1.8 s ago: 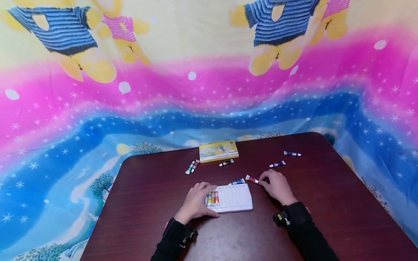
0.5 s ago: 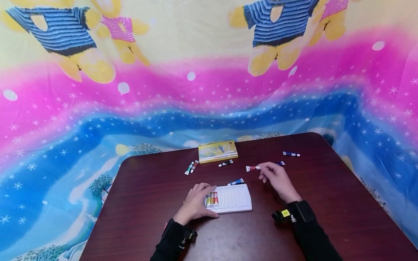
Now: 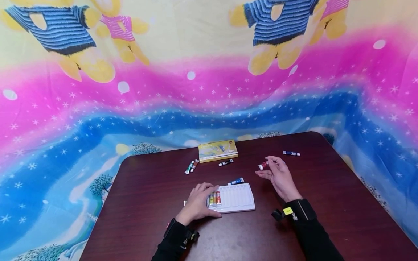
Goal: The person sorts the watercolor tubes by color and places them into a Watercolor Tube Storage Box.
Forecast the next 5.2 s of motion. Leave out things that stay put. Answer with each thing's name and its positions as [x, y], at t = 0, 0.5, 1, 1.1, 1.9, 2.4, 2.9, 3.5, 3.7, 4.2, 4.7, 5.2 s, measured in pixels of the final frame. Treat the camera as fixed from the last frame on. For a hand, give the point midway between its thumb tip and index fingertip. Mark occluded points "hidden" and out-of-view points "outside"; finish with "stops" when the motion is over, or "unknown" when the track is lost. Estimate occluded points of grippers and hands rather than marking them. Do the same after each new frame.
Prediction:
red paint tube: [264, 165] [262, 166] [257, 165] [257, 165] [238, 180] [230, 193] [229, 197] stops
right hand: [267, 159] [261, 159] [256, 162] [255, 162] [236, 179] [227, 194] [228, 197] [228, 199] [228, 199] stops

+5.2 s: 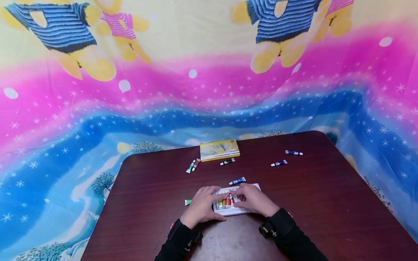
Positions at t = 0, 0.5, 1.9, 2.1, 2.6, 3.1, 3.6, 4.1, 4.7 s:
right hand: [233, 200] [231, 200] [246, 198] [247, 198] [248, 198] [256, 176] [276, 171] [274, 166] [276, 155]

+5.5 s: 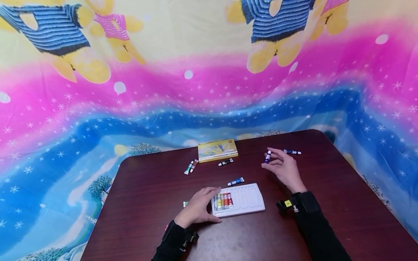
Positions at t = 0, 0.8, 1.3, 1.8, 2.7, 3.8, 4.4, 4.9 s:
purple paint tube: [268, 157] [233, 194] [233, 197] stops
right hand: [266, 156] [231, 195] [231, 197] [232, 198] [233, 199] [234, 200] [242, 198] [242, 198]

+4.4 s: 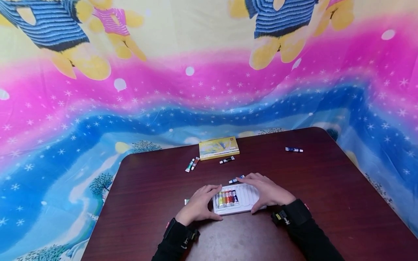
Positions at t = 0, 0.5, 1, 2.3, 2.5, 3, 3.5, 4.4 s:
light green paint tube: [187, 201] [187, 201] [187, 201] [187, 201] [193, 200] [197, 189] [203, 190] hidden

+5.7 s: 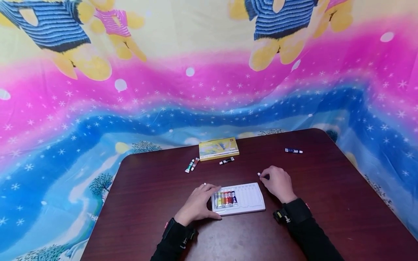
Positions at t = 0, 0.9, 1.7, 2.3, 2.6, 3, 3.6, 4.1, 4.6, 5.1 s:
blue paint tube: [263, 176] [246, 182] [237, 195] stops
dark navy paint tube: [293, 151] [293, 151] [293, 151] [293, 151] [293, 151] [293, 151] [293, 151] [291, 153] [274, 155] [256, 180]
right hand: [262, 178] [244, 182] [236, 194] [237, 197] [237, 197] [237, 198] [282, 150] [295, 155] [274, 154] [256, 175]

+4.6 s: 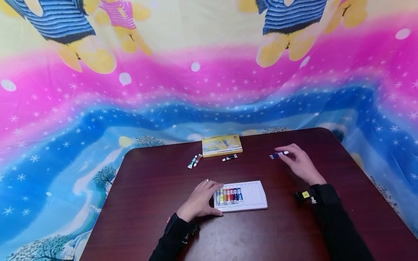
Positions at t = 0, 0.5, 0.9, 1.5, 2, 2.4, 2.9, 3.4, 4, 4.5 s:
dark navy paint tube: [279, 154] [260, 178] [245, 192] stops
dark green paint tube: [193, 162] [193, 162] [193, 162] [193, 162] [193, 162] [193, 162] [193, 162] [193, 162] [193, 161] [193, 172]
right hand: [279, 153] [260, 174] [243, 188] [242, 192] [243, 195] [243, 195] [250, 197] stops

